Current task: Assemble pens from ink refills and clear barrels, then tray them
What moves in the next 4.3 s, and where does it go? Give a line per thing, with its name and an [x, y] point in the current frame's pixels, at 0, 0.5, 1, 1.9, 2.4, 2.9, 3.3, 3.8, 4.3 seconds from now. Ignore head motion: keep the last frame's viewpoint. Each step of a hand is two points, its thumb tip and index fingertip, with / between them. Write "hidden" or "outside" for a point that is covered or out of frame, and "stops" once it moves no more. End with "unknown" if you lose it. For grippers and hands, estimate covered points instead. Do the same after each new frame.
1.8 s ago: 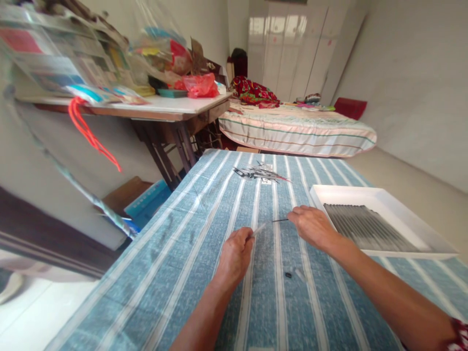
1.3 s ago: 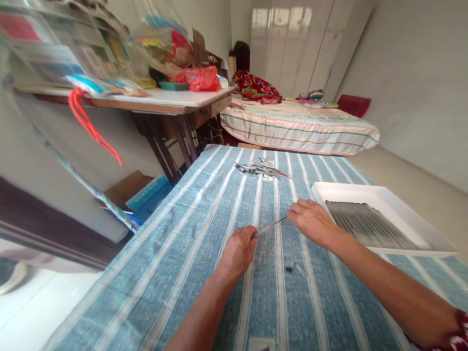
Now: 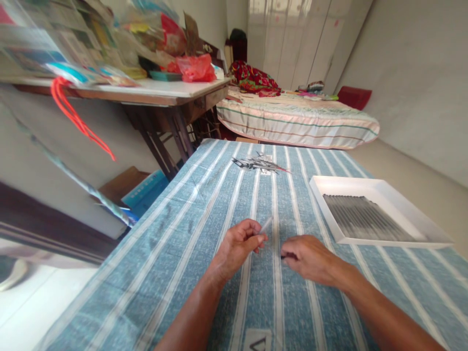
clear pen barrel: [263, 229] [271, 234] [271, 236] [271, 239] [268, 237] stops
small black end plug: [283, 256] [284, 225] [283, 227] [283, 231] [280, 229] stops
left hand: [266, 237]/[261, 233] [268, 245]/[266, 243] [268, 247]/[267, 246] [268, 248]/[267, 248] [264, 247]/[264, 247] [260, 244]/[261, 246] stops
right hand: [287, 257]/[289, 266] [286, 228]/[284, 228] [285, 229]/[283, 229] [284, 232]/[281, 234] [281, 232]/[279, 232] [276, 230]/[277, 232] [273, 228]/[277, 234] [273, 225]/[283, 238] [274, 225]/[284, 238]

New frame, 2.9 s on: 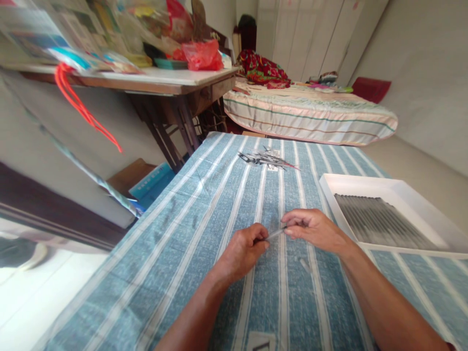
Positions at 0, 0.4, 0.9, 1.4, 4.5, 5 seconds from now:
clear pen barrel: [273, 235] [272, 235] [273, 235] [273, 236] [257, 231] [257, 233]
small black end plug: [285, 228] [284, 228] [284, 229] [285, 230] [248, 206] [249, 207]
clear pen cap: [305, 264] [305, 264] [305, 264] [305, 264] [305, 264] [296, 270]
left hand: [266, 244]/[267, 246] [266, 244]/[267, 245] [265, 244]/[266, 246] [265, 245]/[266, 246] [265, 228]/[258, 235] [266, 229]/[260, 236]
right hand: [283, 230]/[284, 232] [281, 228]/[285, 234] [281, 225]/[290, 239] [281, 225]/[291, 239] unknown

